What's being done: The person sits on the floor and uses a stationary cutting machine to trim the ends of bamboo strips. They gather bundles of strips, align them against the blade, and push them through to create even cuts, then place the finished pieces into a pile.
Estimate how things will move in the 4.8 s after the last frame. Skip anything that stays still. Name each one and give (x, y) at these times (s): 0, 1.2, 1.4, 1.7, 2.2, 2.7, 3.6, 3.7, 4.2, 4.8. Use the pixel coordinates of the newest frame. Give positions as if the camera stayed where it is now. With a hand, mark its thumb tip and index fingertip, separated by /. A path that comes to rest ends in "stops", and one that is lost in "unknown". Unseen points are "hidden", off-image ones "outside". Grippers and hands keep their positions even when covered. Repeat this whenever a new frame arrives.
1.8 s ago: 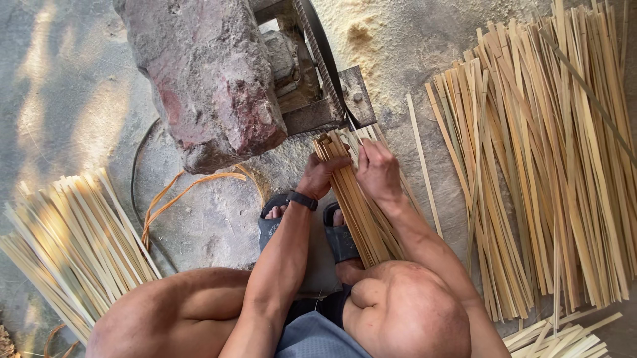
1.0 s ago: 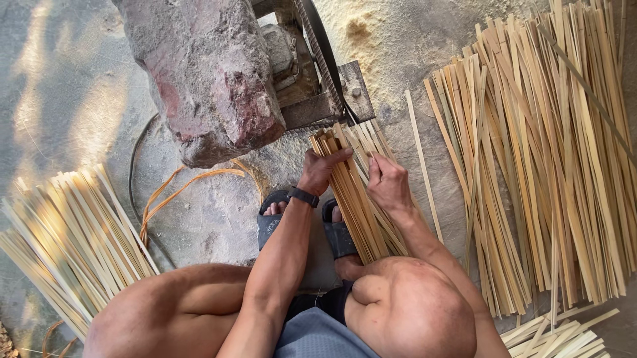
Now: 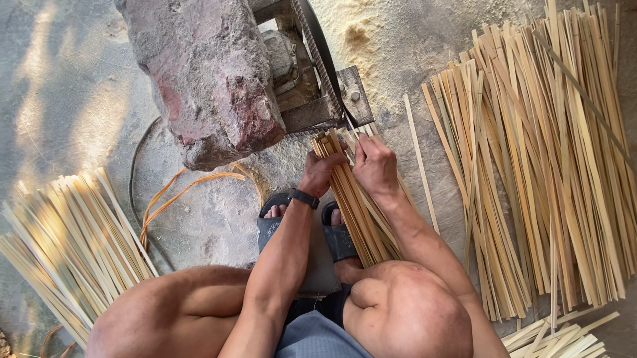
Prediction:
right hand: (359, 144)/(357, 137) (367, 191)/(368, 182) (373, 175)/(373, 167) (357, 146)/(358, 136) (368, 179)/(368, 170) (367, 160)/(366, 154) (374, 168)/(375, 169) (368, 159)/(369, 162) (369, 163)/(372, 164) (363, 153)/(362, 148)

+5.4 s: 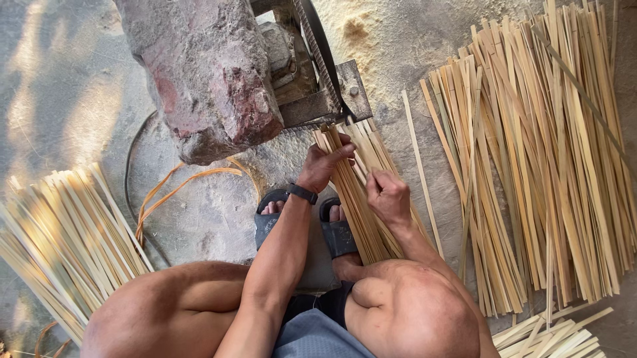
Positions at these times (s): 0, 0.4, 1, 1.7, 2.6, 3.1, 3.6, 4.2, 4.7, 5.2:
right hand: (369, 173)/(367, 166) (360, 148)/(358, 145) (365, 179)/(367, 169) (372, 167)/(373, 158) (369, 160)/(368, 153) (376, 175)/(383, 165) (357, 141)/(356, 134) (361, 150)/(361, 141) (368, 178)/(368, 170) (364, 150)/(363, 144)

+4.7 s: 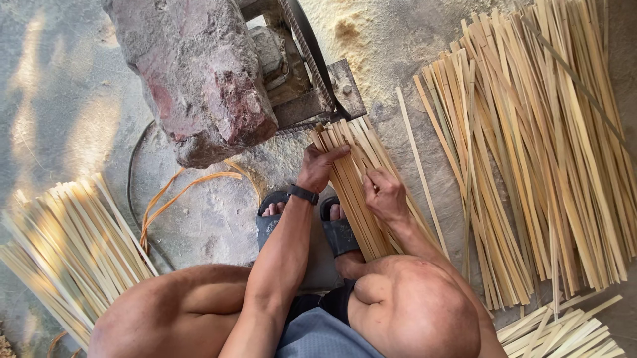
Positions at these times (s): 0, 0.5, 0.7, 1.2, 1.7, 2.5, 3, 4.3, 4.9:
left hand: (347, 150)/(345, 145) (344, 149)/(340, 146) (347, 149)/(343, 142) (343, 152)/(339, 148) (345, 149)/(341, 146) (341, 147)/(341, 141) (344, 151)/(340, 144) (334, 144)/(339, 139) (340, 152)/(340, 147)
right hand: (365, 175)/(365, 168) (360, 148)/(359, 142) (368, 176)/(373, 166) (355, 142)/(354, 134) (363, 154)/(362, 146) (365, 158)/(366, 147) (370, 168)/(371, 158) (369, 165)/(367, 160) (367, 172)/(372, 161)

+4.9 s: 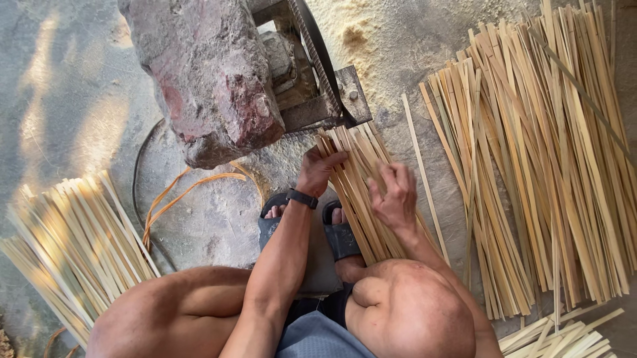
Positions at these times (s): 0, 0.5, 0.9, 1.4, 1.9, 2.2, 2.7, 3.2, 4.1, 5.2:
right hand: (371, 175)/(376, 164) (373, 172)/(374, 163) (356, 141)/(358, 135) (370, 168)/(369, 159) (374, 172)/(376, 160) (367, 167)/(367, 158) (374, 178)/(376, 168) (358, 144)/(357, 141) (358, 145)/(360, 138) (369, 181)/(371, 169)

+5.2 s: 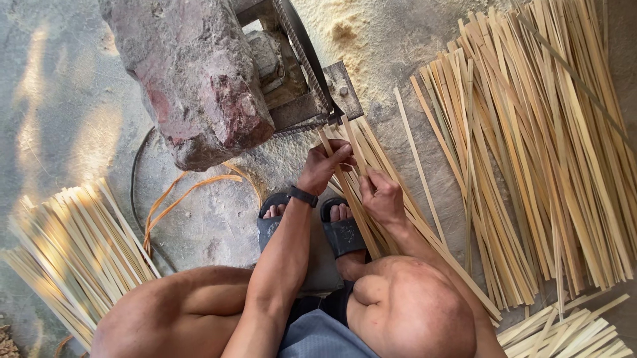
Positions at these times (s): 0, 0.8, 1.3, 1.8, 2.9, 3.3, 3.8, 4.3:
bundle of bamboo strips: hidden hidden hidden hidden hidden hidden (470, 186) (458, 174)
single bamboo strip: hidden hidden hidden hidden (386, 192) (401, 200) hidden hidden
right hand: (361, 177)/(363, 165) (355, 188)/(359, 175) (356, 148)/(353, 144) (364, 175)/(367, 164) (359, 157)/(357, 148) (372, 174)/(375, 159) (424, 184)/(482, 149) (441, 182)/(470, 157)

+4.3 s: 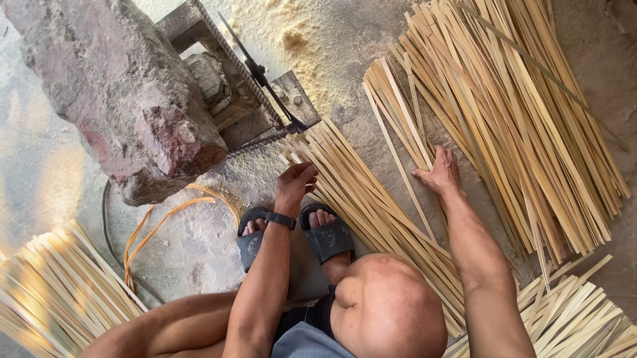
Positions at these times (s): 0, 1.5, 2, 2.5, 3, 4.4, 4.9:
bundle of bamboo strips: (428, 164) (335, 214) (324, 208) stops
left hand: (310, 168)/(311, 165) (311, 168)/(312, 152) (303, 164)/(304, 149) (294, 164)/(300, 150) (299, 164)/(302, 156) (300, 159)/(300, 154) (302, 156)/(302, 150)
right hand: (413, 174)/(438, 146) (352, 260)/(366, 224) (334, 187)/(336, 176) (332, 170)/(332, 161) (309, 147)/(310, 139) (319, 156)/(319, 148) (331, 181)/(333, 168)

